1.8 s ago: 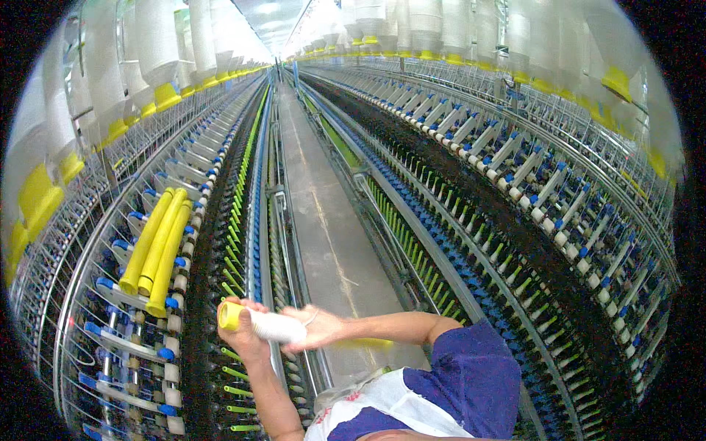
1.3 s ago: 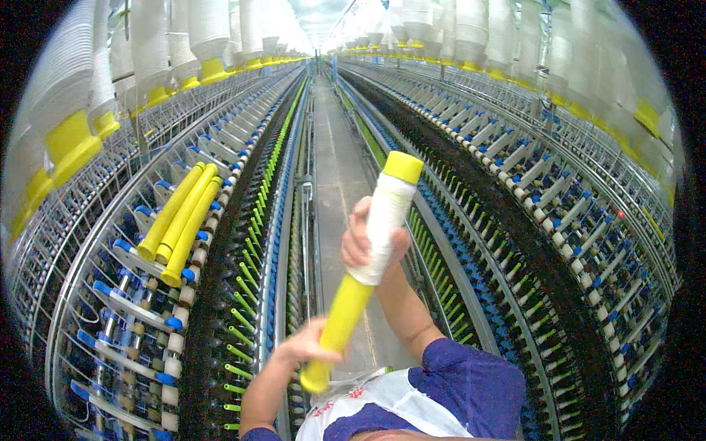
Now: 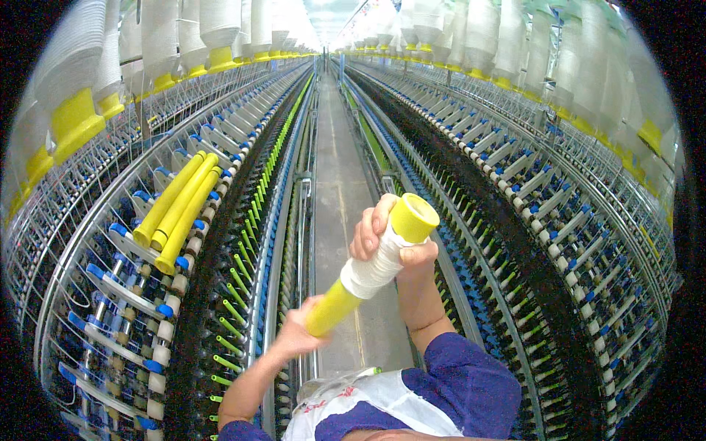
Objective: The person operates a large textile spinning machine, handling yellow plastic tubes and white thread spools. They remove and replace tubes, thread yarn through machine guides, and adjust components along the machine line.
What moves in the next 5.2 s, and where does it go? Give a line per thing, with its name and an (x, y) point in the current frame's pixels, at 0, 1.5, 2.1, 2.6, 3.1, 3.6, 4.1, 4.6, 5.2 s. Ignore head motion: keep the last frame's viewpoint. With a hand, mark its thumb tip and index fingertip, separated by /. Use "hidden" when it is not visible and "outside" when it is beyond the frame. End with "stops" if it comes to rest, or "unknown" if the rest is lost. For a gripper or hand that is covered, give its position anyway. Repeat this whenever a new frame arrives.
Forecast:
yellow plastic tube: (362, 273) (317, 253) (334, 257) (326, 246) (331, 241) (153, 195) stops
white roving remnant: (375, 262) (340, 226) (366, 209) (366, 186) (400, 167) (356, 232) (309, 275) hidden hidden
left hand: (341, 350)/(341, 322) (279, 328)/(272, 310) (314, 332)/(309, 316) (293, 310)/(284, 292) (291, 312)/(280, 291) (164, 195)/(142, 185) (302, 262)/(308, 260) (349, 346)/(347, 346) (452, 221)/(448, 181)
right hand: (423, 244)/(381, 218) (363, 174)/(364, 175) (381, 218)/(365, 158) (354, 183)/(365, 157) (377, 170)/(385, 153) (335, 246)/(348, 223) (360, 301)/(342, 281) unknown

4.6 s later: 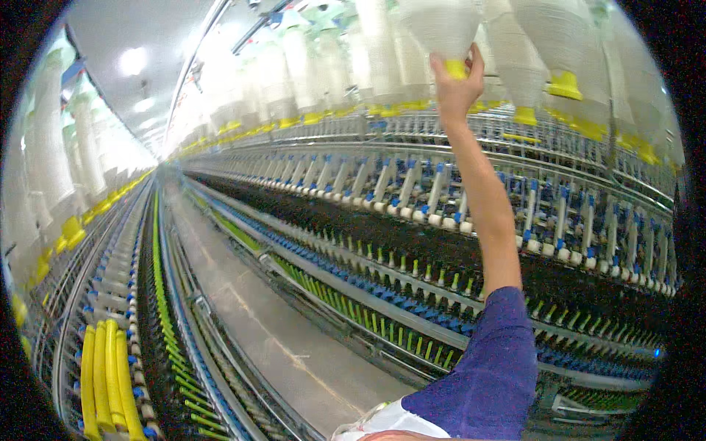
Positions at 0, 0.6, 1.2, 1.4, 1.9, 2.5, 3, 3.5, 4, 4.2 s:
large white roving spool: (441, 22) (234, 200) outside hidden hidden hidden hidden hidden hidden hidden
left hand: (332, 413)/(331, 414) (312, 279)/(284, 252) (265, 406)/(257, 409) outside unknown
right hand: (437, 63)/(473, 47) (269, 299)/(270, 276) outside outside unknown

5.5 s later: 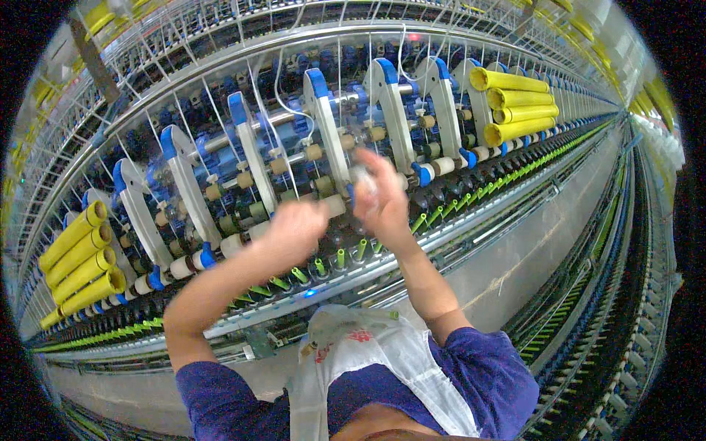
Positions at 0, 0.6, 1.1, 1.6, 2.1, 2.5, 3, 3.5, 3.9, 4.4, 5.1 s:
green-tipped yarn bobbin: hidden hidden hidden (337, 321) (342, 310) (416, 360) (406, 379) (405, 372) (402, 386) (416, 351) (381, 344)
left hand: (307, 231)/(313, 225) (264, 281)/(321, 253) (320, 368)/(319, 366) (285, 315)/(292, 315) (308, 296)/(320, 309) (332, 372)/(340, 371) (296, 312)/(301, 316) (309, 297)/(311, 296) (295, 296)/(297, 293) (321, 294)/(318, 283) (318, 288)/(313, 284)
right hand: (357, 185)/(354, 167) (321, 233)/(295, 224) (383, 332)/(370, 323) (349, 286)/(348, 282) (381, 305)/(388, 314) (327, 312)/(321, 297) (325, 302)/(319, 283) (313, 306)/(308, 296) (318, 288)/(321, 288) (346, 295)/(350, 297) (297, 289)/(293, 280)

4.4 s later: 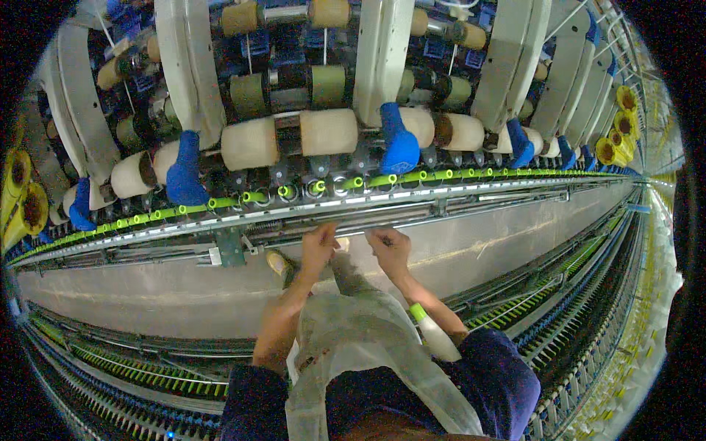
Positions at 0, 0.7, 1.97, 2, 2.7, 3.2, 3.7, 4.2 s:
green-tipped yarn bobbin: (435, 334) (435, 342) (433, 347) (433, 346) (254, 260) (105, 356) (119, 377) (129, 390)
left hand: (334, 221)/(333, 205) (324, 205)/(319, 198) (348, 232)/(347, 234) (348, 238)/(348, 239) (165, 340)/(166, 331) (123, 370)/(120, 360) outside (173, 439)/(173, 440)
right hand: (367, 234)/(371, 236) (319, 222)/(320, 210) (349, 116)/(350, 114) (349, 114)/(351, 110) (184, 289)/(177, 280) (96, 358)/(100, 351) (134, 372)/(134, 365) outside

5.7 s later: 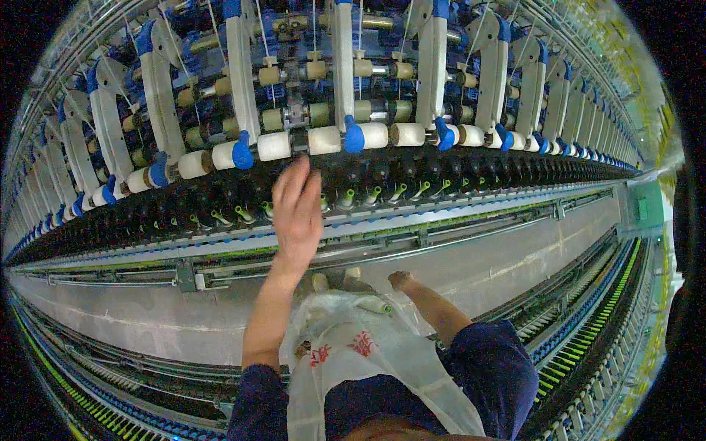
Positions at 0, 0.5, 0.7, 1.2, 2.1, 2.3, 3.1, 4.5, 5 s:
green-tipped yarn bobbin: (328, 206) (328, 206) (328, 206) (328, 206) (315, 203) (319, 230) (321, 245) (294, 268) (295, 250)
left hand: (311, 193)/(312, 180) (308, 88)/(306, 86) (301, 104)/(305, 97) (292, 114)/(304, 97) (325, 199)/(316, 185) (299, 213)/(284, 173) (325, 268)/(312, 225) (279, 258)/(275, 232) (292, 259)/(280, 228)
right hand: (391, 279)/(386, 273) (367, 276)/(366, 273) (357, 272)/(355, 268) (326, 251)/(323, 249) (345, 249)/(356, 229) (357, 264)/(359, 243) (342, 200)/(340, 196) (326, 241)/(322, 240) (345, 260)/(324, 269)

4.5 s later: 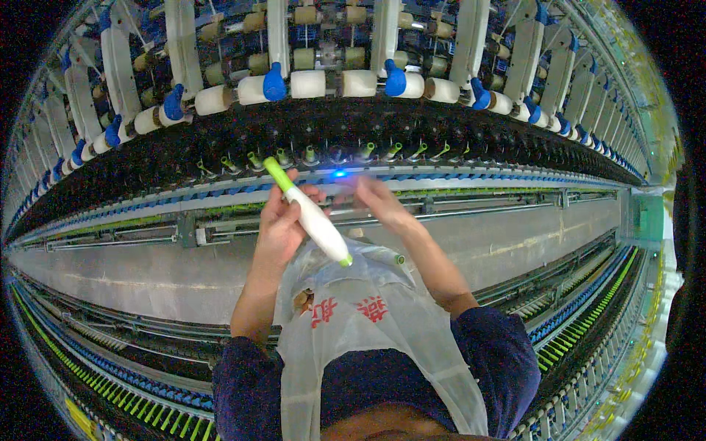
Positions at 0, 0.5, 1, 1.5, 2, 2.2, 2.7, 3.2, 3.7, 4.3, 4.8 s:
green-tipped yarn bobbin: (311, 215) (313, 196) (308, 193) (303, 204) (312, 218) (320, 223) (279, 234) (231, 246) (242, 217) (349, 141) (325, 138)
left hand: (298, 201)/(295, 175) (314, 201)/(303, 168) (311, 199)/(304, 165) (329, 224)/(285, 158) (335, 230)/(303, 165) (335, 238)/(319, 184) (286, 236)/(282, 218) (226, 219)/(230, 210) (229, 201)/(232, 200) (350, 150)/(345, 136) (338, 191)/(336, 186)
right hand: (348, 187)/(343, 188) (368, 208)/(343, 217) (372, 201)/(344, 220) (347, 206)/(347, 188) (338, 214)/(336, 208) (360, 169)/(362, 168) (430, 148)/(425, 151) (364, 180)/(360, 171) (349, 173)/(347, 161) (341, 122)/(341, 120) (353, 110)/(343, 118)

